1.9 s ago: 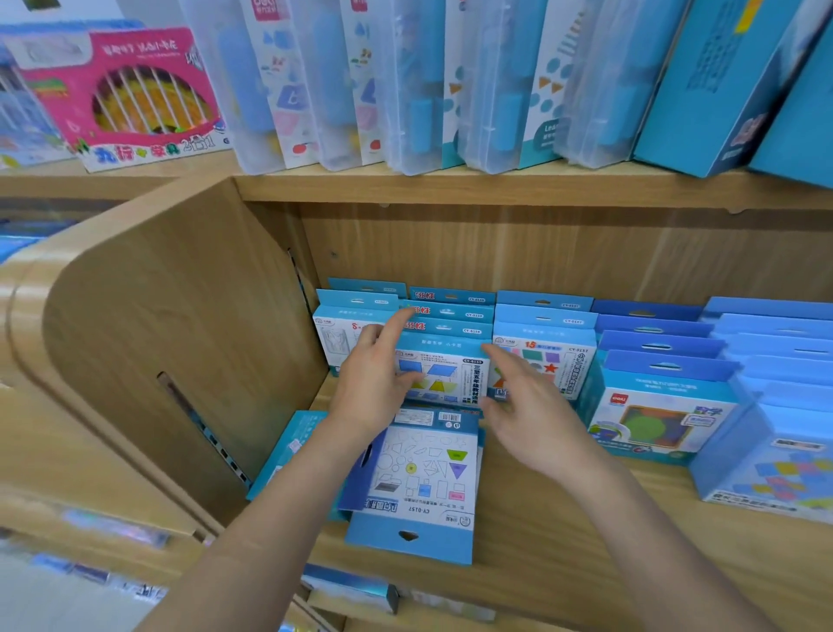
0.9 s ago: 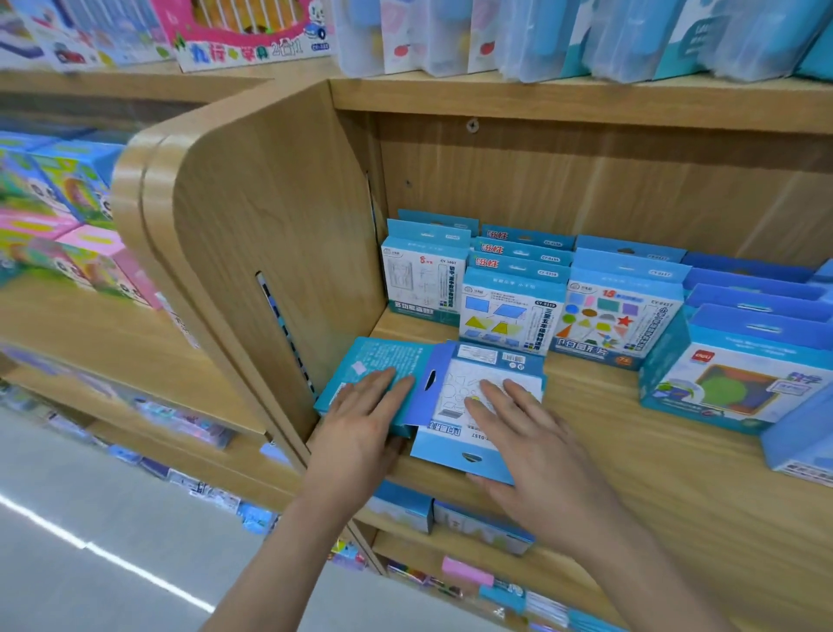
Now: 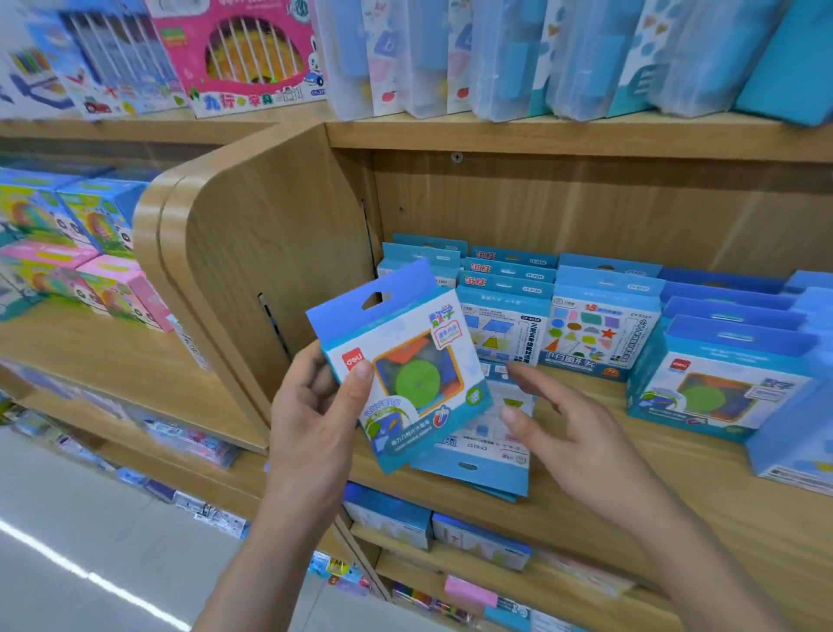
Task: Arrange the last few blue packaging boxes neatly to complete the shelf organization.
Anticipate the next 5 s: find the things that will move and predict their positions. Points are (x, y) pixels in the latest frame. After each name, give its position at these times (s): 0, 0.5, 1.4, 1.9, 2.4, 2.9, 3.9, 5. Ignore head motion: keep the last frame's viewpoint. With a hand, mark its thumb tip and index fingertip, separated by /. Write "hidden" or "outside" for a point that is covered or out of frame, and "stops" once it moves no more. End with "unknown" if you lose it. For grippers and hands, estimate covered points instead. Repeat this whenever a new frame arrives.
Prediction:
teal box with purple tab and green circle picture: (406, 373) (692, 429) (747, 405) (739, 406) (712, 408) stops
light blue box with colorful geometric shapes: (484, 440) (443, 414) (443, 414) (443, 414) (443, 414) (479, 419) (493, 400) (593, 333)
teal box with blue and yellow shapes: hidden hidden (566, 432) (566, 432) hidden hidden hidden (480, 431)
left hand: (365, 366)/(363, 338) (621, 414)/(622, 374) (698, 394)/(669, 329) (699, 396)/(666, 330) (658, 412)/(667, 397) (450, 481)/(462, 439) (427, 353)/(440, 340) (516, 461)/(502, 374)
right hand: (501, 409)/(501, 358) (710, 446)/(745, 386) outside outside outside/(814, 380) (483, 493)/(468, 414) (519, 381)/(525, 353) (607, 318)/(601, 268)

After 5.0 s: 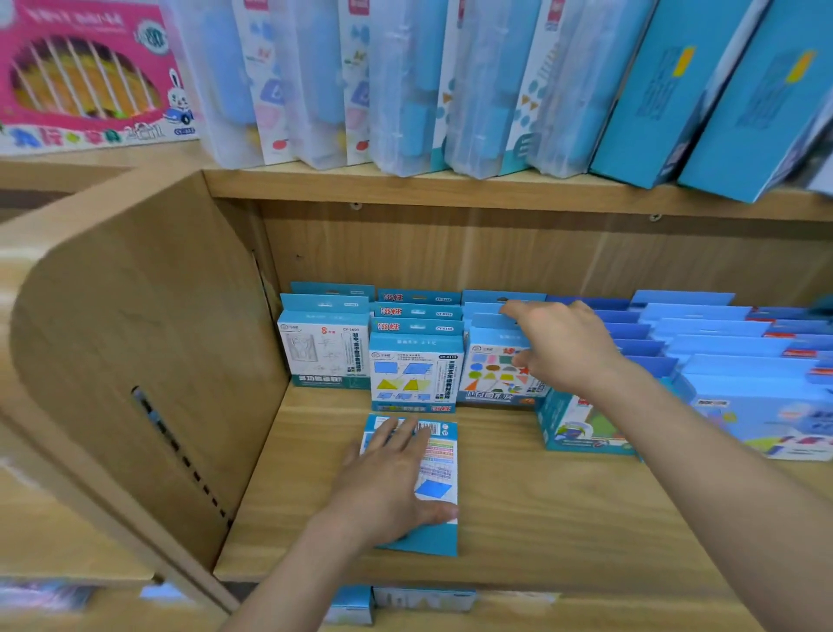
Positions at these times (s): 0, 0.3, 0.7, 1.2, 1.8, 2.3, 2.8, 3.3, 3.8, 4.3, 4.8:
teal box with blue and yellow shapes: (419, 485) (407, 481) (407, 481) (407, 481) (409, 478) (426, 466) (425, 482) (396, 455) (417, 392) stops
left hand: (458, 506)/(427, 416) (421, 397)/(399, 334) (402, 360)/(387, 317) (389, 374)/(379, 326) (383, 537)/(398, 474) (381, 435)/(368, 392) (383, 487)/(377, 445) (346, 445)/(348, 421) (379, 391)/(370, 363) (384, 384)/(377, 349) (389, 387)/(368, 339)
right hand: (513, 348)/(502, 303) (503, 358)/(499, 310) (504, 355)/(499, 308) (509, 370)/(508, 308) (454, 554)/(424, 448) (462, 446)/(461, 413) (468, 465)/(467, 422) (464, 479)/(464, 436) (448, 426)/(461, 377) (444, 397)/(445, 359) (452, 397)/(453, 357)

